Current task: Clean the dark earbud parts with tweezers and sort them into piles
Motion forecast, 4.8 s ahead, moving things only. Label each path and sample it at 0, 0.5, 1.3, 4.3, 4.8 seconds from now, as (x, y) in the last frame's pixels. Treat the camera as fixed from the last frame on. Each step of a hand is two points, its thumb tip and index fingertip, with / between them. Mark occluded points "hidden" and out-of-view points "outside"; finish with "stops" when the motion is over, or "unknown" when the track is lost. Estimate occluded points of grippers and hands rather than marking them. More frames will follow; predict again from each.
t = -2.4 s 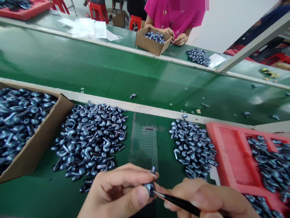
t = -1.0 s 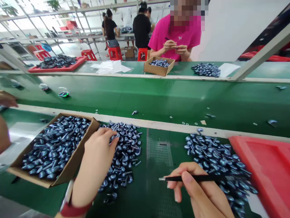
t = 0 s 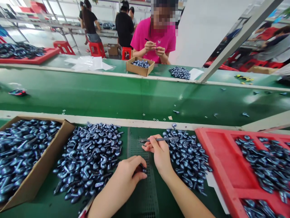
dark blue earbud shell: (144, 170) (143, 168) (145, 168) (145, 192) (144, 193)
left hand: (141, 172)/(149, 170) (142, 168)/(150, 171) (141, 167)/(150, 171) (131, 182)/(133, 179) (133, 186)/(133, 181)

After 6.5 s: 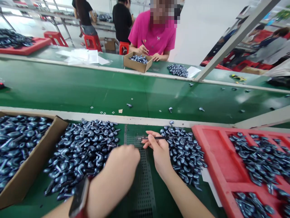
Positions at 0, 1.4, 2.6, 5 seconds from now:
black tweezers: (156, 138) (166, 140) (186, 178) (150, 197)
dark blue earbud shell: (130, 105) (138, 164) (135, 181) (134, 184)
left hand: (131, 150)/(136, 148) (142, 162)/(143, 162) (136, 175)/(140, 174) (137, 181)/(134, 182)
right hand: (150, 133)/(147, 132) (157, 136)/(155, 136) (168, 174)/(160, 178) (156, 217)/(148, 209)

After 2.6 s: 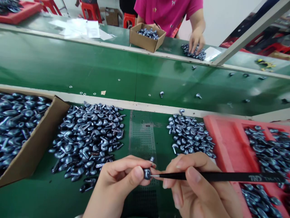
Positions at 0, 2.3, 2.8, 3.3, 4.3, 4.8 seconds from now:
black tweezers: (217, 176) (169, 194) (181, 140) (177, 125) (169, 125) (168, 125)
dark blue earbud shell: (161, 94) (161, 94) (161, 94) (154, 112) (142, 142) (143, 145)
left hand: (147, 165)/(152, 164) (147, 171)/(145, 172) (93, 127)/(99, 123) (144, 94)/(144, 92) (142, 146)/(146, 144) (146, 150)/(148, 146)
right hand: (189, 168)/(180, 172) outside/(168, 209) (172, 134)/(166, 136) (165, 117)/(161, 121) (159, 120)/(155, 124) (163, 120)/(158, 120)

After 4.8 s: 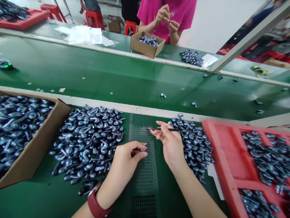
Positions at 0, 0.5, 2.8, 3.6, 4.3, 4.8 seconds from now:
black tweezers: (167, 130) (204, 172) hidden (171, 131) (170, 131) (169, 134)
dark blue earbud shell: (142, 149) (146, 169) (143, 173) hidden hidden hidden
left hand: (145, 154)/(147, 150) (150, 166)/(149, 161) (150, 173)/(143, 172) (123, 149)/(127, 141) (141, 162)/(144, 146) (134, 107)/(137, 109)
right hand: (162, 125)/(158, 125) (186, 163)/(176, 161) unknown

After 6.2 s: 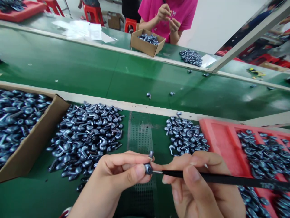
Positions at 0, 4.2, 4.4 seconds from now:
black tweezers: (220, 179) hidden (214, 167)
left hand: (150, 164)/(148, 159) (102, 137)/(109, 135) (98, 112)/(101, 112)

